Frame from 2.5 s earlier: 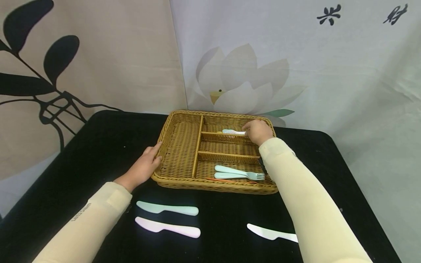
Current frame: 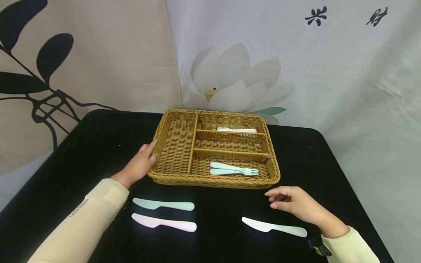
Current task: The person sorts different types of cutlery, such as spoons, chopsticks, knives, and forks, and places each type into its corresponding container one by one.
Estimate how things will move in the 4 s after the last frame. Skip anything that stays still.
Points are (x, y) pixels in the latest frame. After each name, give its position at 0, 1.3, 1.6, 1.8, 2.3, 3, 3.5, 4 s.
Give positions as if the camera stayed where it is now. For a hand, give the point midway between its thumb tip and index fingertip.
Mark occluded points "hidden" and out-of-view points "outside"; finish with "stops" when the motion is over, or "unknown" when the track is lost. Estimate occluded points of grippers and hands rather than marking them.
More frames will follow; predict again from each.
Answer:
white plastic knife: (274, 227) (274, 228) (274, 228) (274, 228) (267, 214) (249, 176) (229, 150) (208, 138)
right hand: (264, 200) (271, 230) (270, 230) (270, 230) (264, 217) (246, 181) (224, 154) (203, 141)

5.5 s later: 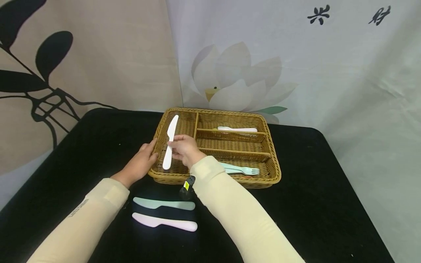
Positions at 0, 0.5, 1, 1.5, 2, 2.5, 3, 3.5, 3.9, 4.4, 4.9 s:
white plastic knife: (170, 142) (168, 145) (167, 147) (164, 151) stops
right hand: (165, 141) (164, 145) (163, 150) (163, 154) (162, 156) (163, 154) (161, 147) (156, 165) (156, 187) (159, 208) (163, 217)

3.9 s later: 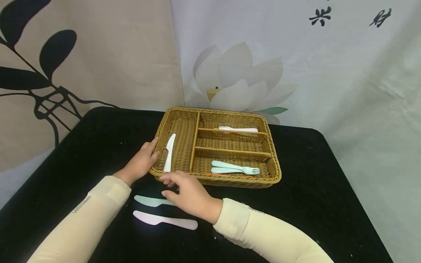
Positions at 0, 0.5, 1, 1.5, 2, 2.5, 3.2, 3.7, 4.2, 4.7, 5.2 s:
pink plastic knife: (165, 220) (165, 220) (165, 220) (165, 220) (164, 221) (164, 216) (165, 168) (166, 145) (170, 142) (171, 144) (169, 147)
right hand: (158, 185) (160, 206) (164, 215) (165, 220) (165, 224) (167, 217) (164, 175) (163, 151) (165, 142) (166, 145) (165, 149)

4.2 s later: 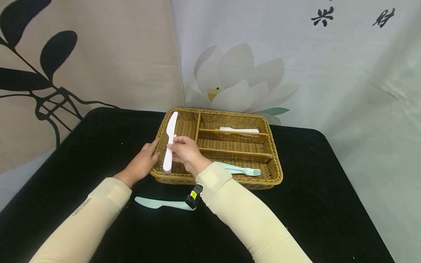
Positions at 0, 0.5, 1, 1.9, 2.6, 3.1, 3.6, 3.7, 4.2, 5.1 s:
pink plastic knife: (170, 142) (171, 145) (170, 148) (167, 153) stops
right hand: (166, 143) (166, 146) (165, 150) (164, 156) (165, 154) (164, 153) (160, 172) (159, 178) (163, 197) (173, 203)

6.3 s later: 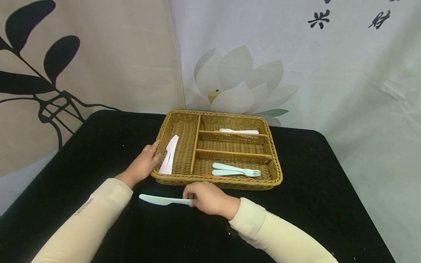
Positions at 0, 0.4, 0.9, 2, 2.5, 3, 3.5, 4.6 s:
mint green plastic knife: (171, 201) (173, 184) (175, 158) (172, 143) (169, 145) (168, 148) (168, 152) (167, 154)
right hand: (183, 201) (182, 191) (177, 173) (167, 151) (164, 153) (163, 155) (162, 159) unknown

